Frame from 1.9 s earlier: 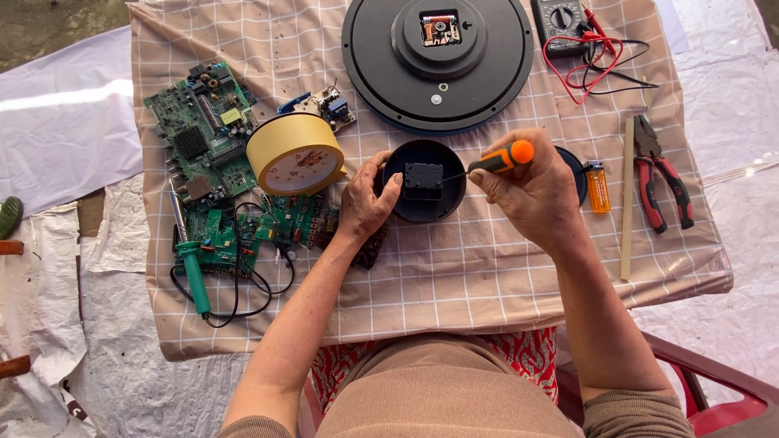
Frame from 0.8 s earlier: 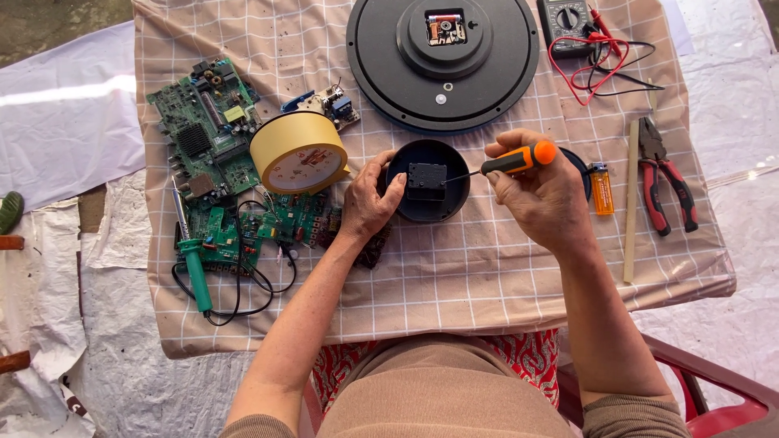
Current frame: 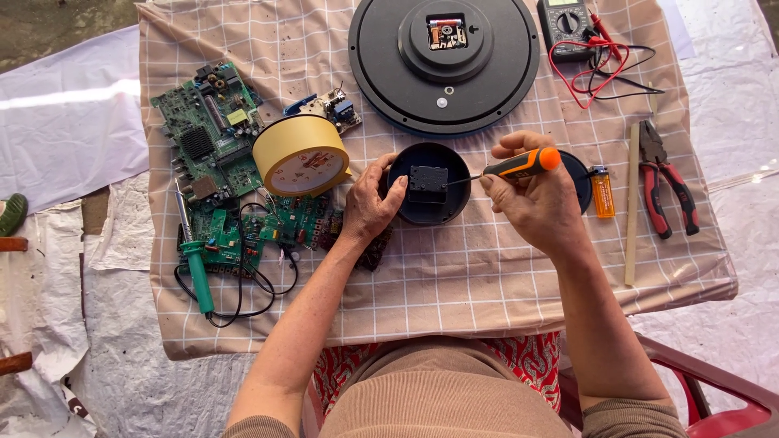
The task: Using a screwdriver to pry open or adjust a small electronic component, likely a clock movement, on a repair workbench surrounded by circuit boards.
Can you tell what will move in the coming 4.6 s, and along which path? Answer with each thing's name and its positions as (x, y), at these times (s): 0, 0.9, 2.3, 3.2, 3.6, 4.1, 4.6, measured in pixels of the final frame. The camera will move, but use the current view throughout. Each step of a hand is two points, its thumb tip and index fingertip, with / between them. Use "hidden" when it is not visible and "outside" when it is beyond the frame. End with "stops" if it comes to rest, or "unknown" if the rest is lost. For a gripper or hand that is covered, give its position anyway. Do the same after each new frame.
orange and black screwdriver: (504, 168) (520, 165) (504, 159) (501, 163) (495, 166) (489, 163) (483, 161)
right hand: (484, 181)/(504, 146) (496, 167)/(518, 157) (501, 161)/(537, 118) (504, 162)/(544, 127) (498, 167)/(537, 132) (491, 165)/(526, 130) (487, 161)/(522, 126)

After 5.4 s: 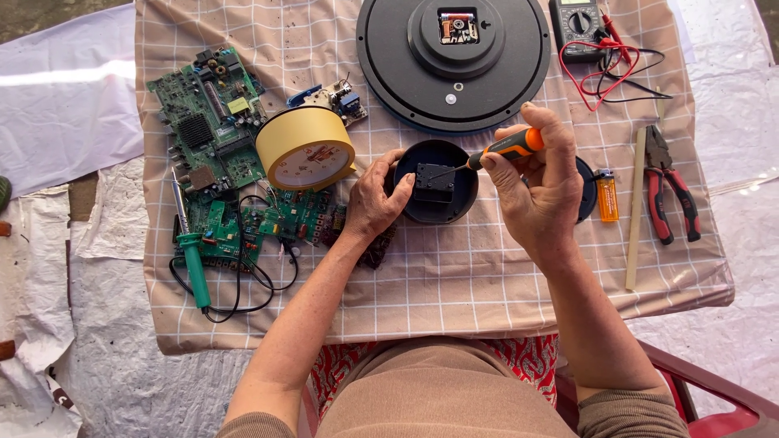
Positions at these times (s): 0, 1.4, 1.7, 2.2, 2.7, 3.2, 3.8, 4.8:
orange and black screwdriver: (487, 155) (464, 148) (454, 143) (448, 140) (449, 138) (440, 144) stops
right hand: (488, 157)/(533, 112) (469, 149)/(498, 103) (479, 134)/(475, 91) (457, 128)/(463, 90) (437, 148)/(461, 105) (460, 143)/(449, 99) (444, 147)/(444, 107) (434, 155)/(450, 109)

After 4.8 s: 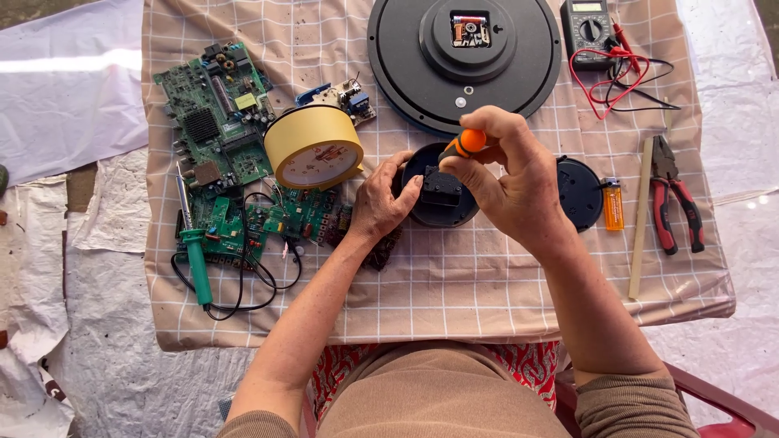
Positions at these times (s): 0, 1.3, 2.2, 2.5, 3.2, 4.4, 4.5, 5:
orange and black screwdriver: (458, 147) (490, 174) (489, 173) (488, 182) (465, 172) (505, 181) stops
right hand: (449, 159)/(468, 113) (500, 177)/(517, 140) (509, 174)/(517, 135) (491, 186)/(525, 158) (477, 176)/(486, 133) (510, 179)/(542, 144) (511, 179)/(532, 146) (507, 179)/(545, 154)

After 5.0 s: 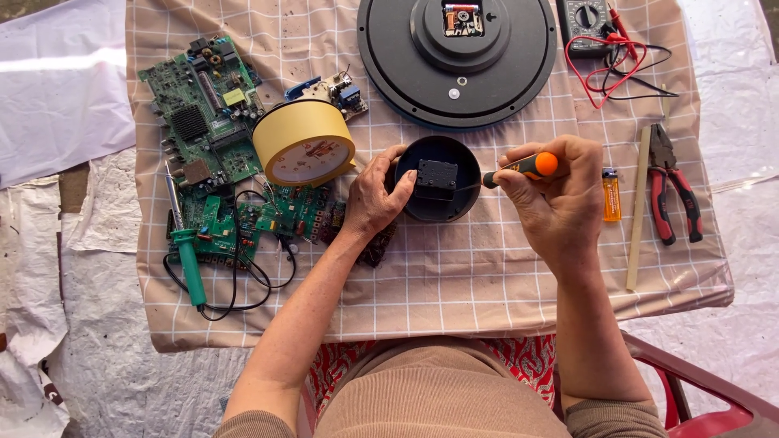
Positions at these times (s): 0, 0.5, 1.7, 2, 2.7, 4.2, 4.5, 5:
orange and black screwdriver: (500, 175) (522, 149) (516, 143) (514, 140) (507, 145) (482, 183) stops
right hand: (499, 172)/(538, 146) (544, 143)/(576, 120) (532, 131)/(562, 107) (540, 128)/(555, 99) (535, 139)/(533, 108) (497, 189)/(518, 159) (508, 190)/(503, 151) (494, 184)/(506, 151)

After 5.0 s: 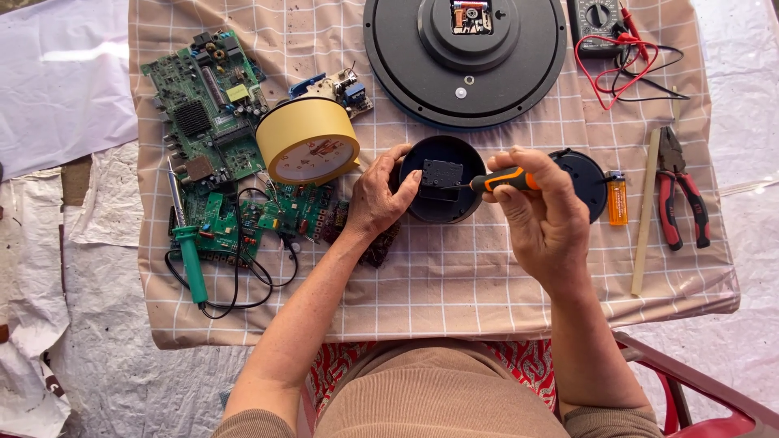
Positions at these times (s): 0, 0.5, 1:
right hand: (501, 189)/(515, 155) (496, 191)/(523, 160) (487, 200)/(516, 171)

